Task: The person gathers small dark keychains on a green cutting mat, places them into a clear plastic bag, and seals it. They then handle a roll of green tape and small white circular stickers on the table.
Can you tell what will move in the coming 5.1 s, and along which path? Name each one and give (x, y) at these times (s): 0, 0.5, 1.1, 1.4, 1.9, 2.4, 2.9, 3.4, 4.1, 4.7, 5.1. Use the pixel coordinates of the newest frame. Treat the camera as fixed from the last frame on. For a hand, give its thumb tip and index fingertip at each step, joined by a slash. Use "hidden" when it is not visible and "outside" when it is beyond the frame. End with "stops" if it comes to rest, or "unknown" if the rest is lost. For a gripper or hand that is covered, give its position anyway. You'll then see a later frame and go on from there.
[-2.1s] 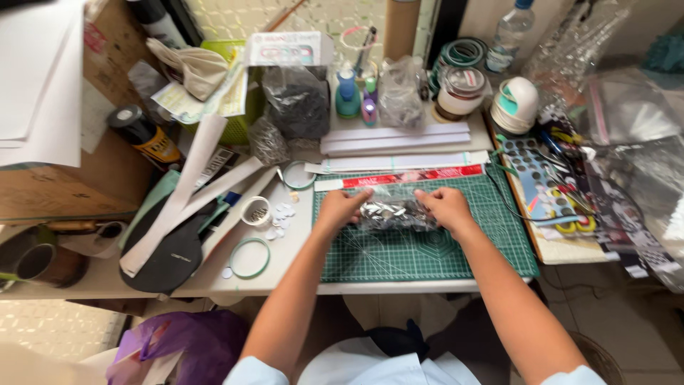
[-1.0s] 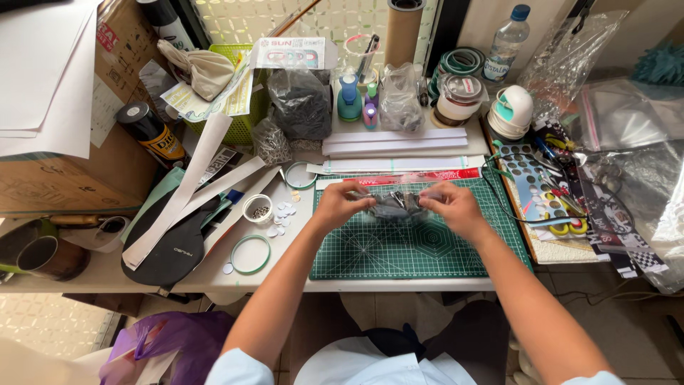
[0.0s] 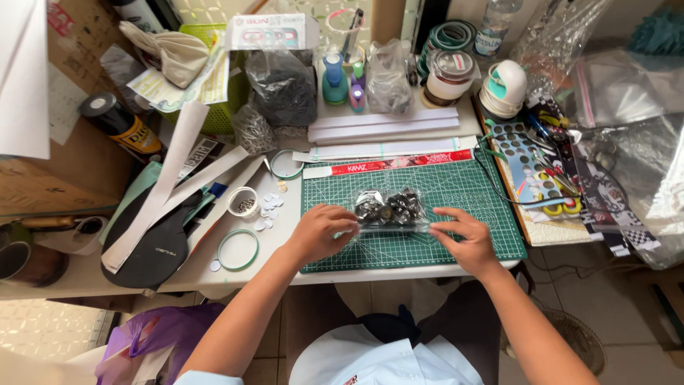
thin clear adhesive backing strip: hidden hidden hidden hidden hidden (285, 136) (285, 141) (367, 163) hidden hidden hidden
left hand: (356, 234)/(357, 232) (429, 244)/(428, 242) (423, 250)/(425, 251) (422, 251)/(428, 243) (224, 195)/(224, 183) (290, 155)/(285, 133) (272, 133)/(272, 132) (324, 149)/(335, 147) (341, 244)/(348, 236) (346, 241)/(351, 234) (345, 240)/(352, 231)
right hand: (433, 234)/(432, 226) (435, 236)/(438, 247) (434, 238)/(445, 249) (432, 234)/(440, 248) (438, 235)/(438, 247) (443, 235)/(432, 221) (430, 221)/(418, 210) (393, 173)/(391, 171) (475, 209)/(486, 171) (455, 231)/(444, 216) (435, 238)/(427, 234)

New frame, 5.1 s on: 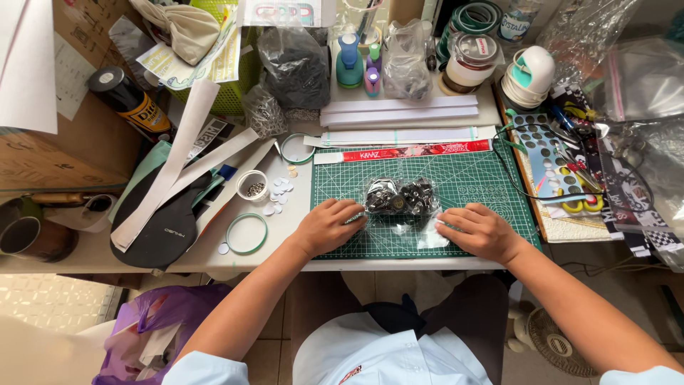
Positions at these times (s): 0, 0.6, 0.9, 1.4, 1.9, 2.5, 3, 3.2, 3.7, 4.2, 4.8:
left hand: (355, 228)/(363, 219) (358, 226)/(364, 219) (359, 227)/(363, 221) (362, 228)/(367, 225) (366, 221)/(365, 220) (368, 216)/(364, 221) (366, 202)/(363, 214) (365, 201)/(360, 214) (363, 200)/(359, 213) (355, 194)/(348, 195) (397, 230)/(398, 184)
right hand: (447, 229)/(440, 225) (438, 233)/(438, 226) (441, 236)/(443, 231) (441, 231)/(436, 219) (445, 215)/(444, 221) (443, 213)/(440, 222) (443, 204)/(440, 217) (441, 202)/(438, 213) (438, 200)/(439, 213) (451, 194)/(457, 194) (426, 179)/(419, 162)

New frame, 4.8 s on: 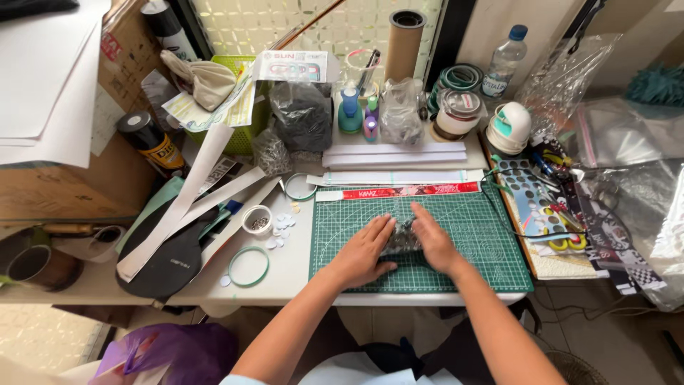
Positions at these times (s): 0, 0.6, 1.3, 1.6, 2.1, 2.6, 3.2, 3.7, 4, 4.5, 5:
clear plastic bag of dark keychains: (401, 236) (388, 220) (389, 227) (397, 233) (365, 153) (354, 150) stops
small plastic cup of metal bits: (258, 220) (258, 220) (258, 220) (258, 220) (258, 220) (296, 193) (339, 163) (478, 150) stops
left hand: (394, 268)/(394, 223) (365, 198)/(370, 201) (391, 235)/(388, 205) (389, 254)/(398, 213) (364, 172)/(370, 134) (269, 238)/(267, 191) (337, 182)/(341, 149) (470, 167)/(475, 143) (475, 165)/(485, 148) (298, 222)/(289, 219) (296, 208)/(289, 207)
right hand: (420, 219)/(414, 203) (418, 203)/(407, 205) (388, 229)/(393, 206) (424, 215)/(423, 195) (453, 203)/(434, 201) (457, 200)/(440, 201) (434, 209)/(432, 207) (426, 215)/(426, 215) (427, 215)/(427, 218) (423, 214)/(425, 212) (438, 206)/(437, 203)

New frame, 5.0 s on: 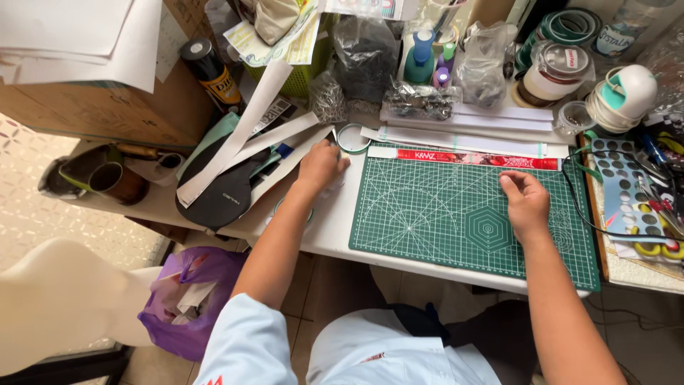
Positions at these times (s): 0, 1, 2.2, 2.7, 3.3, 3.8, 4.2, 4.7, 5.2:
small dark disc with tan backing: hidden (369, 155) (369, 165) (308, 190) (329, 206) (354, 196) (355, 198) (367, 195) (386, 193)
white circular sticker: (271, 222) (271, 222) (271, 222) (268, 223) (313, 211) (355, 199) (365, 189) (377, 199) hidden
left hand: (346, 159)/(339, 157) (350, 160)/(352, 154) (375, 160)/(372, 159) (270, 224)/(273, 218) (311, 212)/(313, 204) (350, 211)/(353, 200) (351, 195)/(356, 198) (366, 196)/(366, 193) (384, 196)/(383, 190)
right hand: (504, 179)/(503, 175) (375, 155)/(371, 154) (379, 165)/(372, 162) (318, 189)/(316, 185) (338, 205)/(337, 203) (370, 197)/(364, 196) (374, 191)/(375, 185) (385, 206)/(383, 198) (397, 201)/(392, 195)

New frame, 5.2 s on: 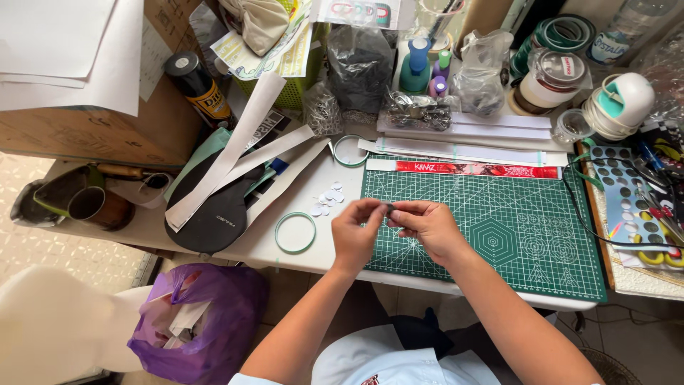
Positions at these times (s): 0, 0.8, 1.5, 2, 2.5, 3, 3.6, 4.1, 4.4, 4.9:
small dark disc with tan backing: (388, 209) (425, 215) (513, 125) hidden hidden hidden hidden hidden hidden hidden
thin clear adhesive backing strip: hidden hidden hidden hidden (463, 192) (412, 214) (359, 237) (287, 253) (373, 230) (400, 231)
left hand: (383, 209)/(382, 203) (414, 223)/(426, 215) (515, 121)/(518, 121) (547, 64)/(552, 66) (460, 194)/(457, 179) (455, 266)/(450, 223) (345, 250)/(348, 244) (287, 255)/(287, 251) (363, 230)/(365, 228) (326, 216)/(321, 193)
right hand: (396, 213)/(391, 207) (431, 218)/(420, 209) (503, 206)/(517, 194) (499, 211)/(503, 209) (514, 195)/(516, 194) (537, 124)/(509, 113) (464, 197)/(456, 191) (355, 223)/(343, 223) (373, 196)/(354, 197) (404, 190)/(393, 196)

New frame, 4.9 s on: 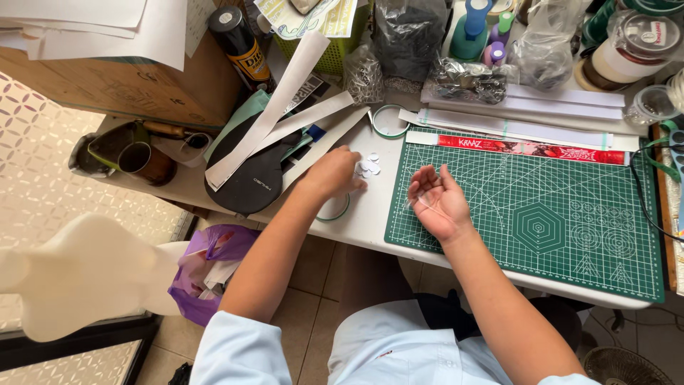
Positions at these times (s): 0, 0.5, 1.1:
thin clear adhesive backing strip: (436, 209) (437, 223) (436, 226)
left hand: (360, 187)/(356, 163) (349, 174)/(345, 174) (347, 178)/(348, 173)
right hand: (445, 166)/(433, 172) (438, 175)/(420, 184) (440, 176)/(419, 186)

